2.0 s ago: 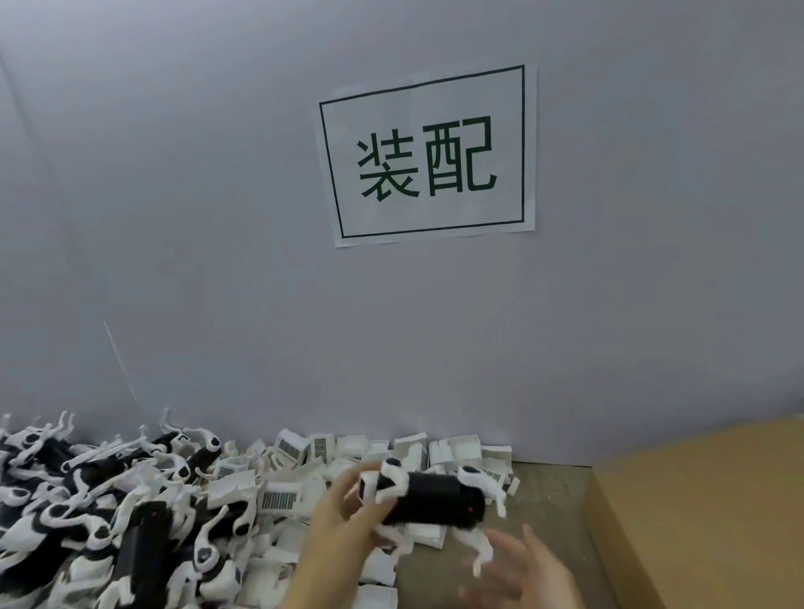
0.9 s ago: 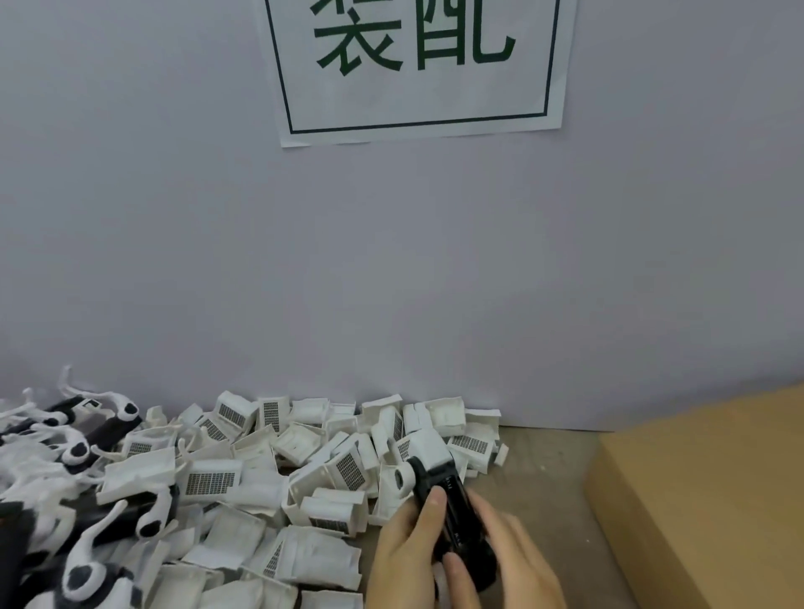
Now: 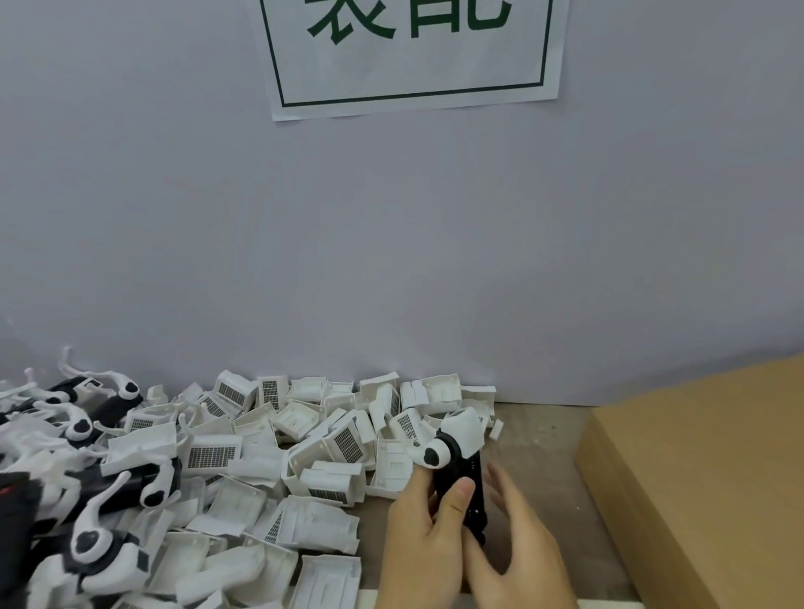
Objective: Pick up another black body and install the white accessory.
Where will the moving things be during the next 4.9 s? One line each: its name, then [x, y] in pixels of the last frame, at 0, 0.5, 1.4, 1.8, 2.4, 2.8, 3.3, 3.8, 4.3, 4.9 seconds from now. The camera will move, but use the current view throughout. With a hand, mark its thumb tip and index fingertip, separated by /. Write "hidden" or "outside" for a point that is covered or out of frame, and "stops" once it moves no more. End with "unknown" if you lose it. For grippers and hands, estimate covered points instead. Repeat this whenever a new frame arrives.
black and white robot dog toy: [460, 483] [507, 510] [479, 487] [422, 494] [431, 482] [444, 488] [443, 493] [445, 491] [445, 491] [412, 478]
left hand: [459, 484]/[469, 452] [490, 535]/[539, 476] [482, 485]/[491, 460] [436, 457]/[442, 461] [390, 457]/[427, 451] [437, 466]/[452, 461] [435, 466]/[450, 463] [437, 468]/[449, 464] [436, 470]/[451, 468] [397, 456]/[444, 452]
right hand: [444, 515]/[468, 454] [477, 499]/[504, 466] [494, 490]/[516, 439] [515, 495]/[494, 467] [459, 546]/[427, 509] [446, 537]/[434, 492] [446, 544]/[430, 493] [449, 545]/[437, 493] [454, 549]/[433, 493] [445, 570]/[427, 510]

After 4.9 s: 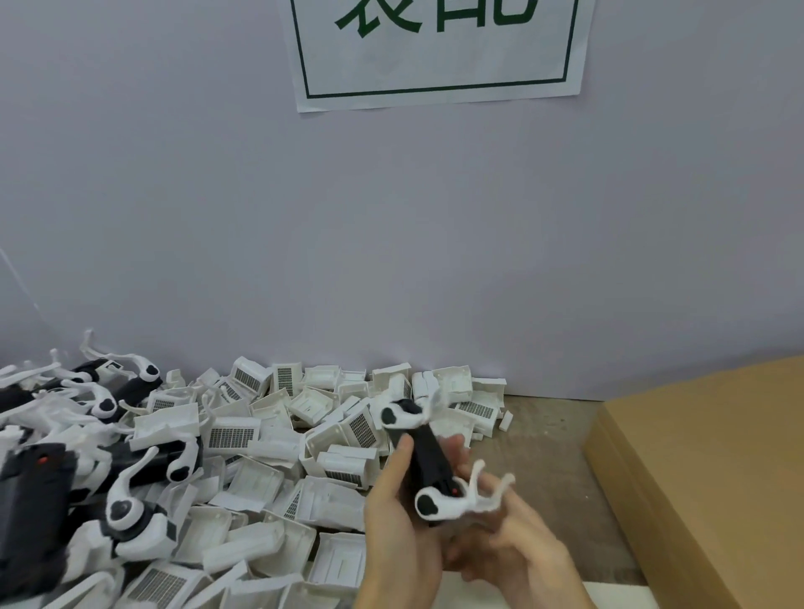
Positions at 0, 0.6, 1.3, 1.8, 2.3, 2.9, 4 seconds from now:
black and white robot dog toy: [427, 462] [347, 469] [429, 475] [459, 465] [484, 479] [485, 477] [494, 483]
white cover with grid pattern: [403, 448] [401, 449] [546, 508] [565, 480] [509, 471] [495, 484] [499, 487]
left hand: [414, 440]/[458, 438] [331, 437]/[355, 428] [453, 438]/[449, 458] [472, 455]/[468, 439] [485, 469]/[504, 443] [494, 463]/[499, 441] [483, 449]/[503, 459]
right hand: [458, 550]/[441, 493] [417, 456]/[398, 448] [557, 497]/[542, 495] [570, 473]/[557, 463] [508, 466]/[487, 459] [478, 483]/[484, 476] [502, 458]/[474, 459]

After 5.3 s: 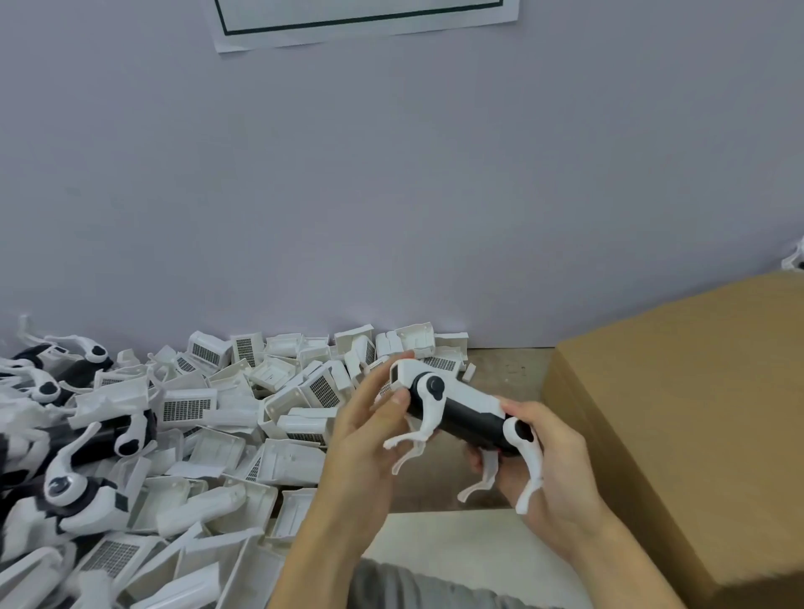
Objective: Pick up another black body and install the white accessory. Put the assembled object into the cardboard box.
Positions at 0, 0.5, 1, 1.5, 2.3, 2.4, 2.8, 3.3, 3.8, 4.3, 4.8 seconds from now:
black and white robot dog toy: [465, 416] [429, 431] [486, 436] outside hidden hidden hidden hidden hidden hidden hidden
white cover with grid pattern: [470, 397] [442, 415] hidden hidden hidden hidden hidden hidden hidden hidden hidden
black and white robot dog toy: [100, 437] [100, 437] hidden hidden hidden hidden hidden hidden [268, 350] [439, 422] [482, 381]
left hand: [414, 394]/[409, 359] [382, 398]/[391, 380] [393, 391]/[433, 408] [426, 447]/[446, 462] [157, 384]/[138, 356] [141, 389]/[114, 379] [144, 437]/[160, 385] [135, 389]/[207, 343] [244, 293]/[261, 287] [388, 386]/[403, 381] [412, 459]/[417, 436]
right hand: [501, 407]/[462, 410] [442, 460]/[427, 442] [511, 456]/[504, 470] outside [499, 486]/[465, 472] [496, 485]/[462, 475] [494, 488]/[460, 477] [492, 491]/[458, 479] [488, 489]/[455, 480] [453, 453]/[439, 443] [488, 413]/[492, 392]

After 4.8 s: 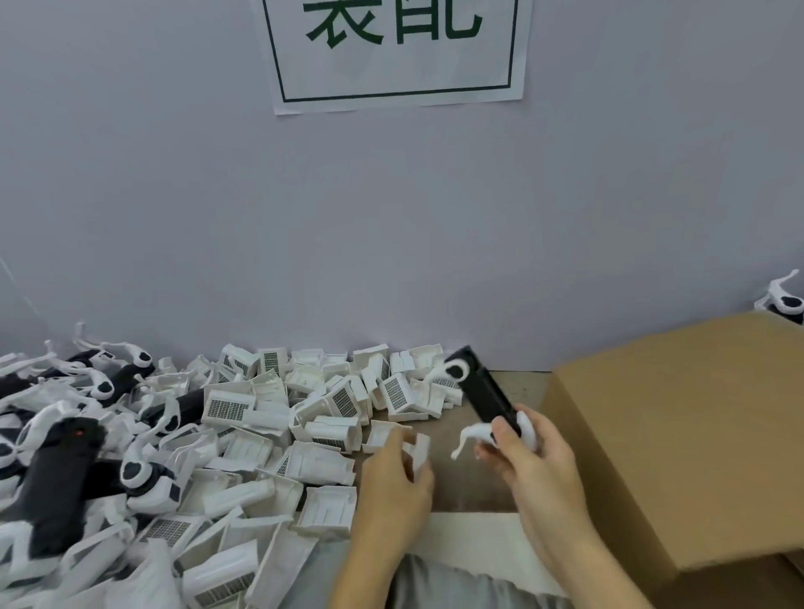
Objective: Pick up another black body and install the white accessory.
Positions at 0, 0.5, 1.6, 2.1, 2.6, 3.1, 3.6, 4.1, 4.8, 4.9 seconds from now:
black and white robot dog toy: [486, 396] [449, 434] [430, 417] [431, 413] [476, 421] [451, 410] [380, 415] [392, 413] [412, 412] [413, 411]
white cover with grid pattern: [418, 452] [423, 489] stops
left hand: [422, 463]/[428, 443] [391, 408]/[411, 422] [427, 406]/[438, 401] [425, 407]/[438, 398] [453, 449]/[471, 438] [441, 424]/[456, 411] [395, 394]/[395, 397] [374, 400]/[425, 400] [391, 401]/[436, 410] [390, 398]/[437, 410]
right hand: [491, 425]/[495, 407] [480, 446]/[467, 388] [412, 458]/[417, 417] [412, 456]/[416, 417] [440, 419]/[464, 397] [451, 403]/[450, 390] [457, 425]/[436, 424] [442, 431]/[403, 434] [417, 450]/[405, 444] [417, 455]/[406, 443]

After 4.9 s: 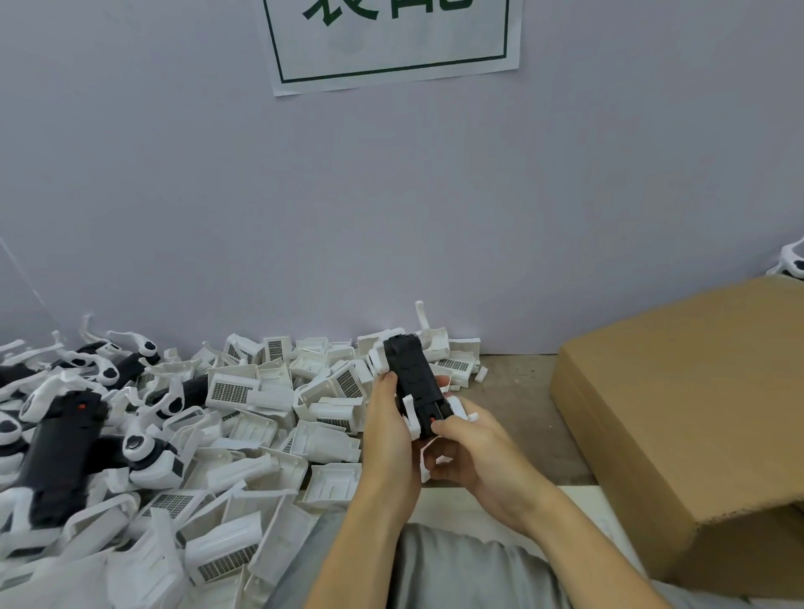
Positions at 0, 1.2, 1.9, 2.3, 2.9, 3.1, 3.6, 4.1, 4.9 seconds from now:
black and white robot dog toy: [417, 383] [416, 387] [419, 387] [421, 385] [419, 387] [417, 387] [415, 387] [393, 394] [368, 384]
left hand: [394, 371]/[442, 384] [399, 372]/[431, 387] [400, 376]/[425, 388] [398, 375]/[422, 388] [400, 375]/[425, 391] [397, 376]/[428, 391] [399, 376]/[419, 381] [419, 370]/[419, 383] [347, 364]/[353, 366]
right hand: [422, 424]/[411, 413] [426, 430]/[414, 424] [425, 423]/[419, 426] [428, 427]/[416, 429] [424, 425]/[419, 427] [426, 432]/[416, 429] [428, 427]/[404, 404] [431, 404]/[424, 384] [456, 448]/[442, 424]

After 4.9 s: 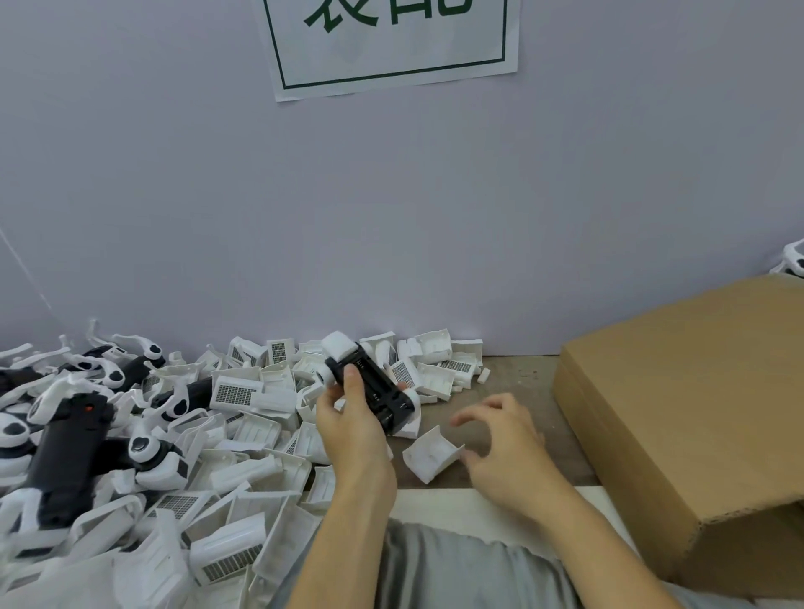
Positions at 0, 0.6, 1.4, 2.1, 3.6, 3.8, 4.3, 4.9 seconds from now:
black and white robot dog toy: [371, 385] [424, 396] [455, 410] [455, 407] [447, 392] [437, 383] [475, 385] [438, 419]
white cover with grid pattern: [432, 455] [468, 426] [457, 408] [456, 409] [447, 390] [439, 380] [473, 368] [447, 398]
left hand: [349, 366]/[356, 368] [421, 370]/[415, 369] [455, 389]/[456, 380] [445, 382]/[463, 375] [448, 398]/[448, 381] [448, 389]/[433, 389] [383, 363]/[395, 370] [399, 367]/[413, 371]
right hand: [458, 449]/[444, 426] [464, 415]/[466, 397] [450, 397]/[464, 380] [465, 380]/[443, 389] [459, 383]/[450, 375] [444, 398]/[444, 373] [497, 373]/[487, 377] [472, 390]/[438, 426]

